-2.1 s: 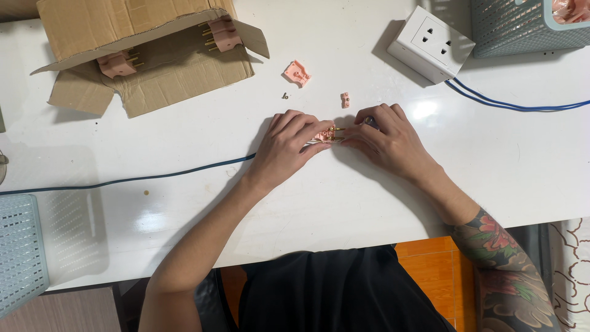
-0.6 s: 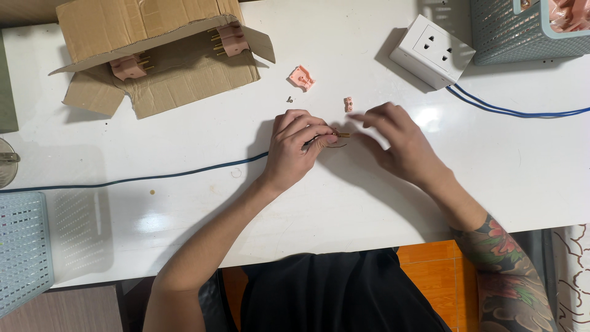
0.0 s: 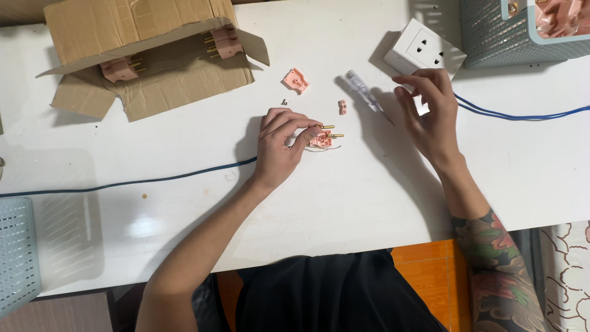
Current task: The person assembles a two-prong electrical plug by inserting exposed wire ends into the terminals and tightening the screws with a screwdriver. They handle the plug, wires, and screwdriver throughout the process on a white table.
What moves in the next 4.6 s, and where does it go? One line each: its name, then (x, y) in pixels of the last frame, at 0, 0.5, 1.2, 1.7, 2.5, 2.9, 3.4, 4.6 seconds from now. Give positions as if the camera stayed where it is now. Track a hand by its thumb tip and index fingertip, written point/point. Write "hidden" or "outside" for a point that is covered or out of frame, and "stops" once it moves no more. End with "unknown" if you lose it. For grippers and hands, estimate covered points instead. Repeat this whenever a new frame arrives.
clear-handled screwdriver: (367, 95) (353, 92) (368, 80) stops
small pink cable clamp: (342, 107) (342, 107) (333, 147) hidden hidden (347, 98) stops
left hand: (318, 128)/(320, 126) (318, 127)/(321, 125) (318, 128)/(320, 125) (319, 128)/(320, 124) (320, 130)/(322, 126) (321, 131)/(322, 127) (325, 137)/(326, 134) (336, 152)/(333, 139)
right hand: (400, 86)/(395, 77) (378, 102)/(381, 100) (343, 150)/(338, 148) (350, 132)/(346, 125) (355, 112)/(355, 107) (359, 99)/(356, 92) (334, 139)/(329, 132) (350, 136)/(348, 133)

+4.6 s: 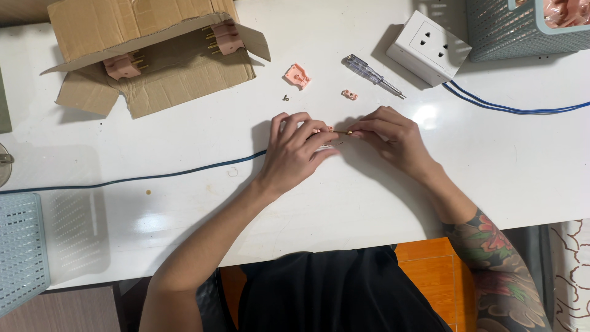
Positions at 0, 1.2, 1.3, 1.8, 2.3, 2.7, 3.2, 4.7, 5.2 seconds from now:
left hand: (338, 148)/(335, 135) (333, 141)/(331, 138) (333, 140)/(331, 138) (333, 142)/(330, 138) (331, 140)/(331, 137) (322, 142)/(320, 119) (324, 140)/(327, 124) (321, 138)/(324, 140) (322, 137)/(325, 138)
right hand: (353, 132)/(350, 129) (347, 137)/(347, 135) (347, 136)/(347, 135) (343, 139)/(345, 137) (341, 138)/(336, 134) (344, 135)/(338, 129) (343, 135)/(338, 131) (348, 138)/(344, 138) (348, 135)/(344, 135)

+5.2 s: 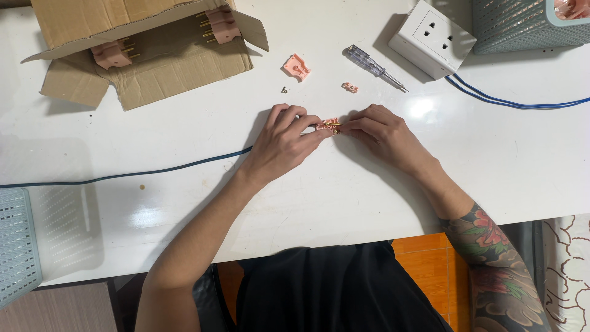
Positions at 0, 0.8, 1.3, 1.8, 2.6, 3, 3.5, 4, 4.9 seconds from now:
clear-handled screwdriver: (374, 67) (374, 67) (374, 67) (391, 51) (365, 114) (362, 118) (360, 120) (361, 126) (342, 131)
dark blue power cable: (128, 174) (130, 173) (130, 173) (131, 174) (140, 170) (141, 170) (141, 171) (143, 170) (148, 170)
right hand: (348, 129)/(344, 130) (349, 128)/(344, 131) (378, 86)/(377, 76) (400, 64)/(394, 54) (357, 125)/(371, 94) (355, 127)/(369, 101) (352, 129)/(372, 108) (351, 132)/(371, 115) (350, 139)/(348, 134)

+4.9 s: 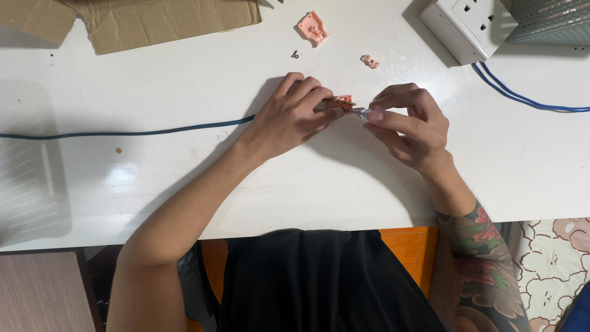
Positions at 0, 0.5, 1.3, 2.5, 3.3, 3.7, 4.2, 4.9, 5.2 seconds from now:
clear-handled screwdriver: (365, 113) (363, 116) (360, 112) (359, 116) (389, 91) (387, 91) (386, 97) stops
dark blue power cable: (128, 134) (131, 132) (131, 133) (128, 134) (131, 134) (138, 129) (159, 116) (191, 96) (190, 95)
left hand: (337, 114)/(336, 113) (336, 115)/(331, 115) (337, 113)/(334, 115) (334, 114)/(333, 116) (327, 106)/(328, 113) (326, 103)/(330, 111) (333, 102)/(334, 105) (329, 91)/(336, 90) (327, 90)/(331, 93)
right hand: (367, 123)/(369, 117) (384, 137)/(370, 117) (388, 134)/(369, 114) (377, 134)/(368, 119) (358, 103)/(364, 99) (357, 104)/(363, 100) (358, 105)/(357, 101) (358, 110)/(357, 102) (358, 110)/(356, 102)

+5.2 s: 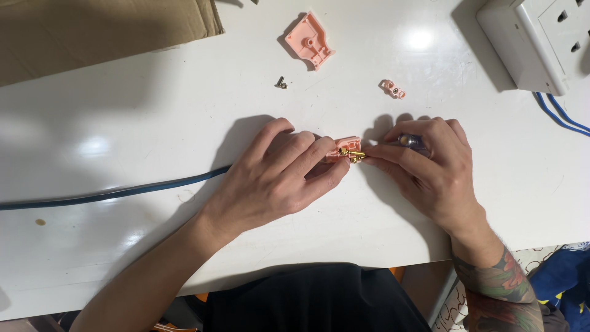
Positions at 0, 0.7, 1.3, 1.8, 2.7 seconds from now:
pink plug body with brass prongs: (346, 149) (348, 145) (349, 150) (345, 167) (352, 176)
clear-handled screwdriver: (410, 141) (419, 151) (427, 144) (415, 134) (584, 196)
dark blue power cable: (116, 193) (140, 175) (104, 203) (32, 255) outside
left hand: (334, 152)/(338, 155) (334, 151)/(338, 146) (326, 153)/(341, 156) (340, 175)/(350, 161) (341, 182)/(351, 168)
right hand: (372, 152)/(371, 145) (376, 153)/(375, 147) (375, 155)/(377, 143) (368, 150)/(375, 143) (561, 198)/outside

